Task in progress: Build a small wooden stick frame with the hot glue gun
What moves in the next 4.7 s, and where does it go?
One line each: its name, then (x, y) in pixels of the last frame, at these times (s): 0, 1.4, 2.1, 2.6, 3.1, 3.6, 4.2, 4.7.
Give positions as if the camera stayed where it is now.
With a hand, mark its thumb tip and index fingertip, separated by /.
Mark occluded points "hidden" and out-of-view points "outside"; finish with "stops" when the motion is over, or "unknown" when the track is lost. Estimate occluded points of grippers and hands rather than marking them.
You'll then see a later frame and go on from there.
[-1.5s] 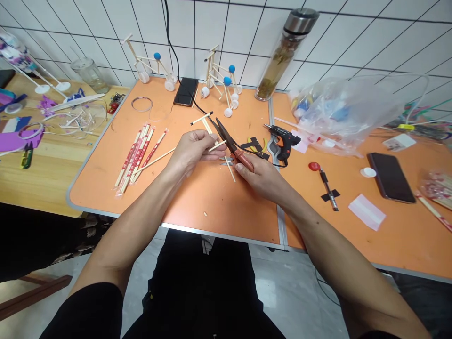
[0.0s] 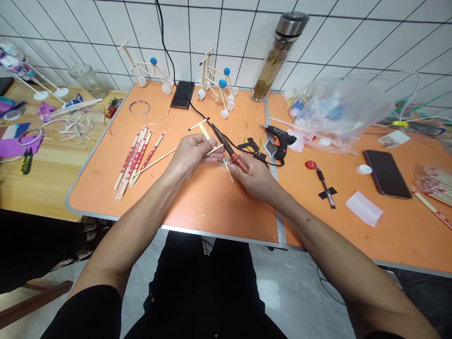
I-shaped wooden stick frame: (206, 135) (205, 134) (201, 132) (195, 130) (186, 94) (176, 23) (193, 63) (195, 64)
red-handled cutting pliers: (232, 153) (275, 201) (284, 202) stops
short wooden stick: (228, 170) (228, 170) (223, 161) (229, 155) (227, 160) stops
left hand: (219, 140)/(216, 146) (214, 138)/(211, 142) (211, 134)/(205, 139) (206, 130)/(199, 134) (196, 91)/(189, 98) (188, 31)/(180, 25) (190, 67)/(192, 59) (194, 72)/(196, 66)
right hand: (230, 164)/(234, 168) (275, 202)/(271, 190) (234, 171)/(229, 171) (235, 168)/(227, 165) (235, 174)/(225, 168) (233, 175)/(224, 172) stops

